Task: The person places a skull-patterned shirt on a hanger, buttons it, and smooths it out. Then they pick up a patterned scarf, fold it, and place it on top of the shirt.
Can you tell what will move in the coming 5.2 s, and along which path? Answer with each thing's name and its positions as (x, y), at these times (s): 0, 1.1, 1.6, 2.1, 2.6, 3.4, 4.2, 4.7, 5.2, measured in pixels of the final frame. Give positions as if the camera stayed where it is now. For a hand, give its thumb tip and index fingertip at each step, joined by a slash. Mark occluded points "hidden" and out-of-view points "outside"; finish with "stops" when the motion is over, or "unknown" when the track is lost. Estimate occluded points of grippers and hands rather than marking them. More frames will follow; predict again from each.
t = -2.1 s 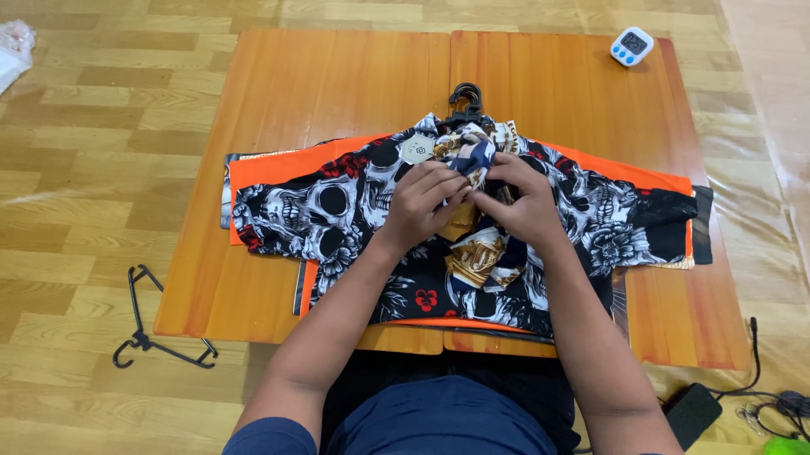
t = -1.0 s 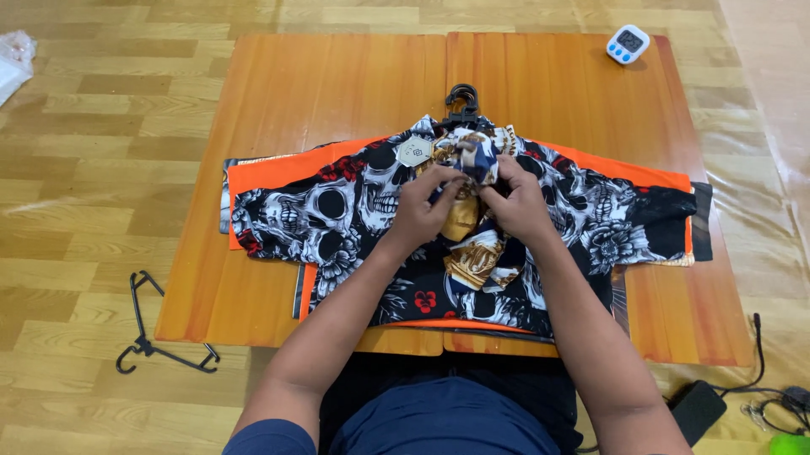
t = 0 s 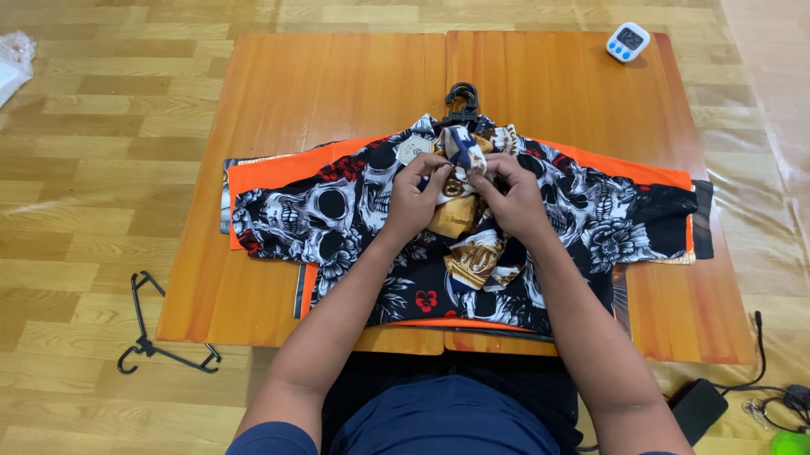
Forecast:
navy, white and gold patterned garment: (471, 215) (472, 214) (472, 214) (464, 200) (466, 192) (455, 201) (445, 204) stops
left hand: (444, 165)/(451, 167) (453, 175)/(455, 173) (459, 179)/(463, 176) (425, 153)/(426, 153) (307, 123)/(309, 137) (399, 164)/(396, 143) (387, 150)/(380, 149) (372, 135)/(375, 132) (407, 150)/(423, 144)
right hand: (474, 175)/(475, 179) (476, 181)/(474, 181) (472, 181)/(473, 182) (506, 160)/(507, 160) (633, 132)/(619, 137) (530, 158)/(519, 155) (468, 204)/(466, 220) (480, 196)/(483, 208) (442, 200)/(445, 183)

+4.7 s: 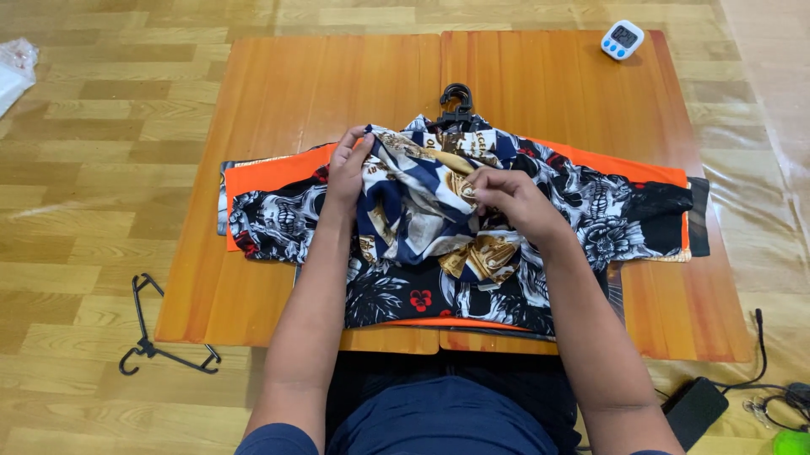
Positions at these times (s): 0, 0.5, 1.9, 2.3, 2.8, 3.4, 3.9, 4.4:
navy, white and gold patterned garment: (438, 205) (441, 207) (456, 202) (450, 205) (445, 204) (447, 207) (448, 210) (447, 216)
left hand: (368, 135)/(371, 132) (401, 150)/(418, 144) (456, 189)/(462, 176) (438, 171)/(448, 164) (439, 179)/(444, 173) (446, 189)/(430, 186) (458, 189)/(436, 172) (461, 202)/(438, 180)
right hand: (474, 194)/(477, 207) (437, 199)/(440, 182) (460, 179)/(465, 176) (447, 192)/(452, 189) (446, 185)/(452, 185) (444, 187)/(456, 184) (455, 183)/(466, 181) (458, 174)/(463, 177)

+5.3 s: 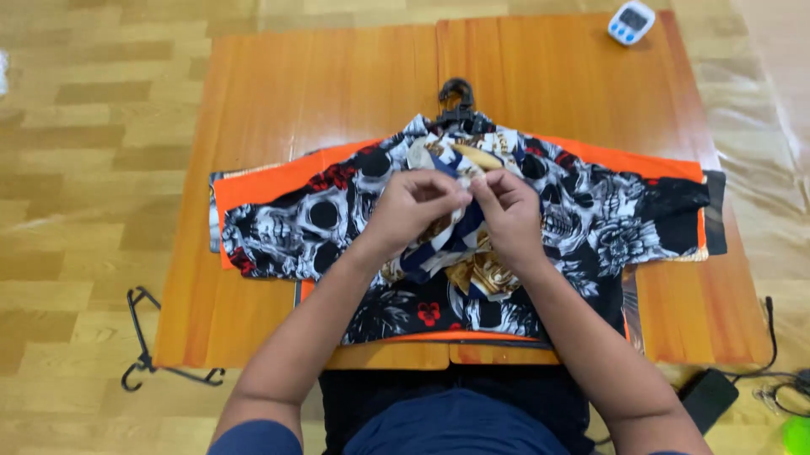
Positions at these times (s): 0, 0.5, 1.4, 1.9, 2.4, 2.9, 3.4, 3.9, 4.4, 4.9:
left hand: (471, 193)/(460, 198) (461, 183)/(457, 182) (456, 175)/(456, 186) (455, 183)/(454, 187) (451, 182)/(451, 177) (455, 180)/(461, 164) (460, 183)/(459, 178) (459, 183)/(455, 178) (450, 180)/(450, 173) (457, 187)/(453, 175)
right hand: (472, 174)/(470, 188) (464, 172)/(469, 176) (454, 189)/(458, 182) (456, 192)/(460, 184) (455, 187)/(456, 179) (459, 179)/(454, 175) (465, 175)/(459, 177) (469, 172)/(462, 172) (469, 175)/(456, 173) (456, 189)/(456, 183)

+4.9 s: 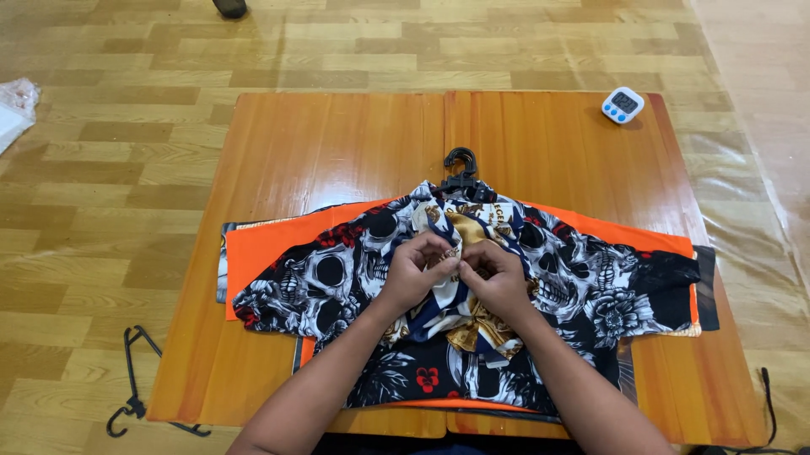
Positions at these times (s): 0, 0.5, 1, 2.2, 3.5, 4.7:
navy, white and gold patterned garment: (456, 281) (457, 282) (462, 279) (463, 264) (456, 282) (455, 279)
left hand: (458, 260)/(454, 248) (457, 269)/(455, 251) (461, 285)/(464, 269) (487, 289)/(484, 285) (436, 284)/(432, 285) (460, 262)/(451, 254)
right hand: (457, 262)/(457, 256) (463, 260)/(459, 258) (455, 257)/(447, 252) (497, 238)/(488, 249) (495, 247)/(482, 266) (460, 256)/(465, 260)

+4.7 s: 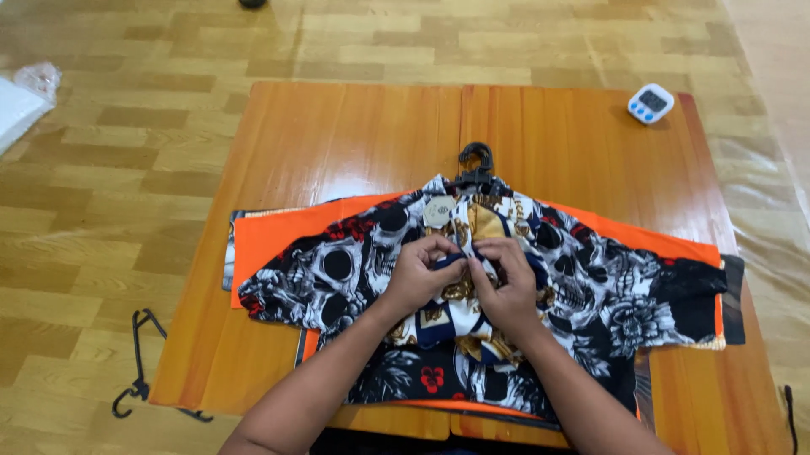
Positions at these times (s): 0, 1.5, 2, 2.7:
right hand: (472, 255)/(477, 260) (492, 253)/(490, 247) (478, 265)/(477, 256) (479, 266)/(485, 260)

